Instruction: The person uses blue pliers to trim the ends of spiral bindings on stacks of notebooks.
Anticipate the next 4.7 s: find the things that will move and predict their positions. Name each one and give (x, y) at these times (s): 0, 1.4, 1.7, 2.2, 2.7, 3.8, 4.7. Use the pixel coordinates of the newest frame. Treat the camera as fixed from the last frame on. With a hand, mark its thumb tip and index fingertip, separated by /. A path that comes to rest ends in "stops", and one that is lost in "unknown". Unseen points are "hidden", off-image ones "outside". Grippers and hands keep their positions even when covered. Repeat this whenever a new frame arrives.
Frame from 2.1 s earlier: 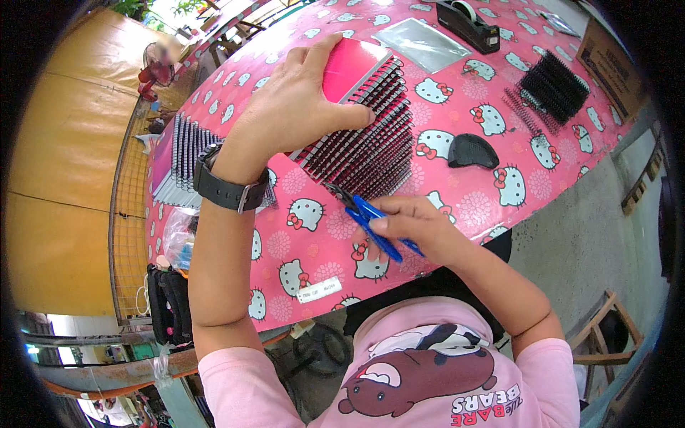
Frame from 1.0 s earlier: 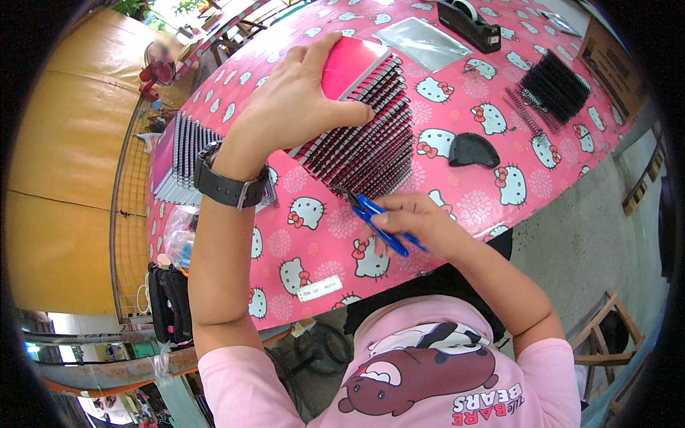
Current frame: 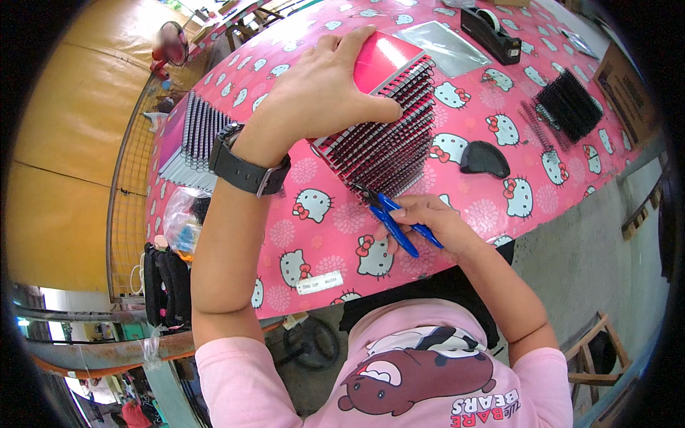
right hand: (396, 221)/(378, 213) (385, 238)/(384, 212) (396, 231)/(397, 193) (391, 234)/(393, 201) (389, 238)/(381, 221) (393, 229)/(393, 196) (386, 229)/(388, 203)

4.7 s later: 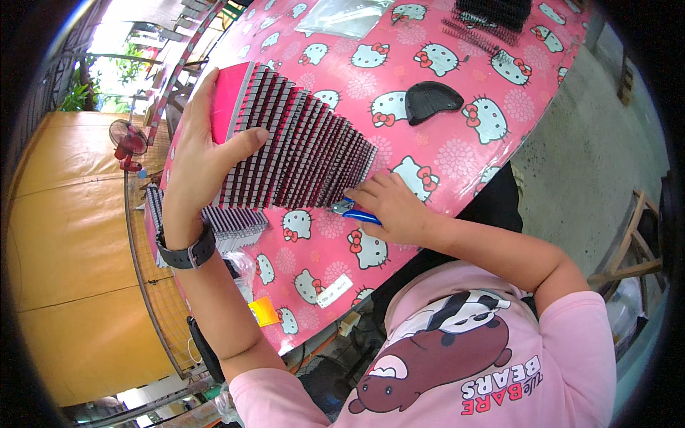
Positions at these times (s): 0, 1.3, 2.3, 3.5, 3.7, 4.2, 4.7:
blue-handled pliers: (351, 210) (363, 209) (365, 211) (374, 208) (372, 207) stops
right hand: (362, 220)/(352, 195) (369, 224)/(362, 210) (375, 218)/(367, 198) (391, 221)/(381, 195) (384, 221)/(376, 194) (377, 228)/(376, 214) (378, 221)/(370, 196)

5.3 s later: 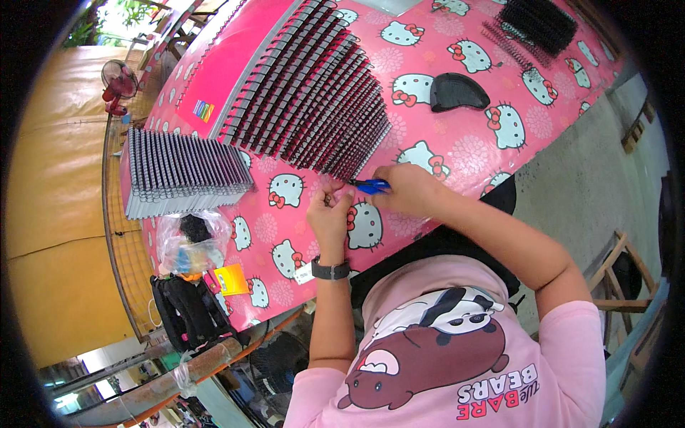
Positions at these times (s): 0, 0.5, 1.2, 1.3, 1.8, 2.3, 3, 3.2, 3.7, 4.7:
blue-handled pliers: (371, 186) (376, 189) (369, 189) (366, 189) (363, 188) (367, 190) (388, 178) (404, 174) (443, 165) (443, 165)
stack of pink spiral notebooks: (293, 94) (293, 94) (293, 94) (293, 94) (293, 94) (293, 94) (293, 94) (293, 94) (293, 94) (248, 68)
left hand: (349, 192)/(343, 187) (349, 194)/(343, 189) (346, 193)/(343, 187) (345, 194)/(342, 187) (349, 194)/(345, 188) (346, 193)/(344, 186) (305, 217)/(305, 206) (232, 251)/(231, 237) (251, 207)/(233, 195) (319, 140)/(292, 130)
right hand: (373, 202)/(380, 192) (374, 201)/(380, 194) (380, 204)/(382, 179) (378, 205)/(380, 180) (376, 205)/(381, 186) (381, 202)/(383, 181) (371, 177)/(387, 192) (396, 190)/(407, 171) (416, 127)/(412, 113) (316, 69)/(308, 79)

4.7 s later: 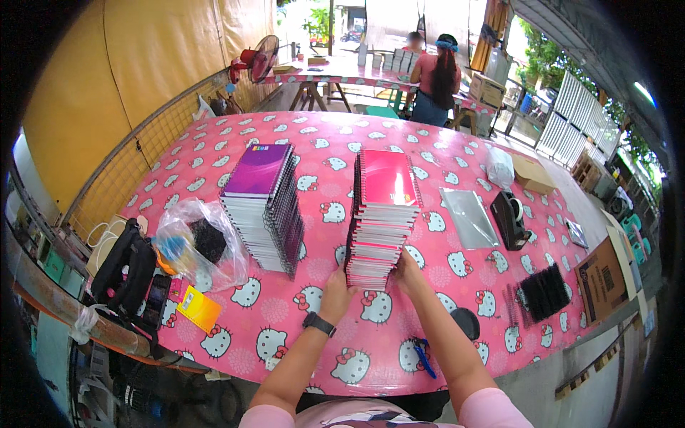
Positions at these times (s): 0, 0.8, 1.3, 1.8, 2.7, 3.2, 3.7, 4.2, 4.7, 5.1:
blue-handled pliers: (423, 356) (423, 356) hidden hidden (408, 345) (423, 342) (390, 347) (386, 343) (327, 320) (328, 322)
stack of pink spiral notebooks: (382, 217) (357, 191) stops
stack of purple spiral notebooks: (265, 207) (265, 207) (277, 202) (298, 231) (276, 249) (284, 249) (280, 255) (314, 272) stops
left hand: (353, 288)/(345, 266) (281, 283)/(263, 269) (266, 269)/(258, 256) (281, 278)/(278, 266) (268, 311)/(256, 291) (285, 316)/(281, 304) (271, 320)/(266, 306) (314, 307)/(318, 268) (281, 318)/(263, 297) (277, 320)/(261, 299)
right hand: (394, 244)/(380, 242) (324, 263)/(323, 250) (313, 236)/(307, 217) (334, 273)/(329, 253) (398, 358)/(412, 326) (435, 345)/(423, 339) (400, 343)/(381, 334) (381, 365)/(369, 333) (341, 337)/(352, 307) (343, 337)/(357, 308)

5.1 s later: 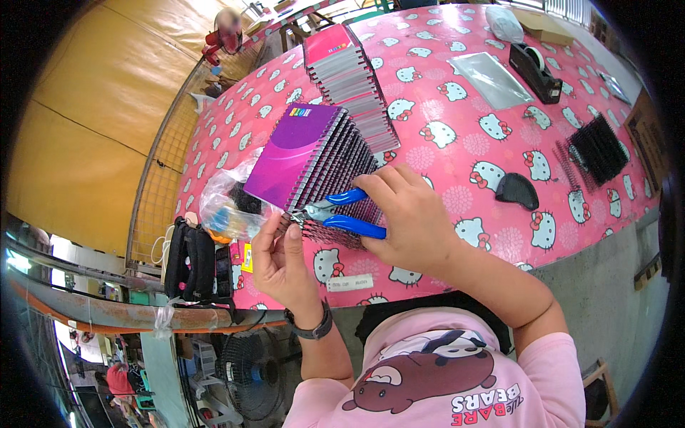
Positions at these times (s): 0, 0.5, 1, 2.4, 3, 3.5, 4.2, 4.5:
blue-handled pliers: (338, 212) (345, 212) (349, 212) (353, 218) (359, 216) (362, 217) stops
bunch of black coil clippings: hidden hidden hidden (301, 227) (302, 226) (301, 227) (309, 235) (321, 235)
left hand: (291, 226)/(273, 212) (295, 228)/(273, 215) (295, 230)/(274, 221) (296, 233)/(295, 218) (292, 234)/(296, 221) (290, 233)/(295, 223) (283, 240)/(295, 225) (315, 239)/(313, 225)
right hand: (367, 226)/(366, 189) (369, 223)/(376, 200) (374, 226)/(373, 197) (378, 231)/(374, 197) (384, 232)/(377, 200) stops

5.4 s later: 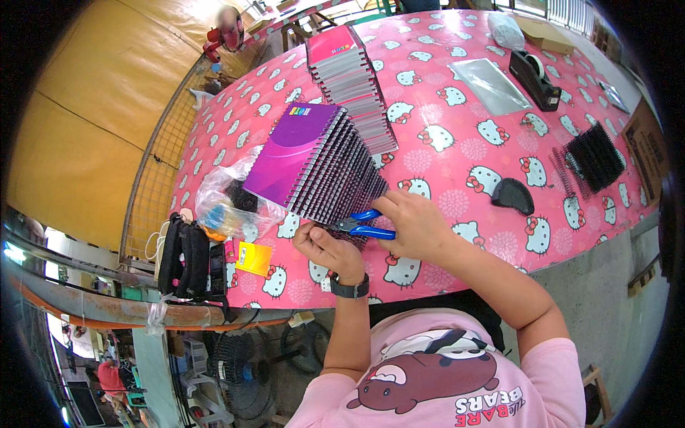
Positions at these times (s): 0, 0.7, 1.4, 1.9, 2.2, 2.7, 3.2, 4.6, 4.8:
blue-handled pliers: (362, 224) (365, 225) (364, 228) (367, 228) (382, 222) (435, 218) (390, 234) (374, 232) (374, 234)
left hand: (307, 232)/(315, 226) (301, 227)/(305, 221) (301, 226)/(303, 221) (300, 227)/(304, 222) (275, 231)/(288, 227) (207, 200)/(215, 197) (337, 249)/(323, 233) (342, 244)/(330, 238) (345, 244)/(332, 238)
right hand: (384, 238)/(375, 209) (386, 239)/(381, 212) (387, 237)/(381, 212) (389, 237)/(382, 213) (398, 235)/(395, 212) (434, 232)/(435, 213) (402, 245)/(400, 221) (392, 241)/(391, 224) (392, 243)/(388, 220)

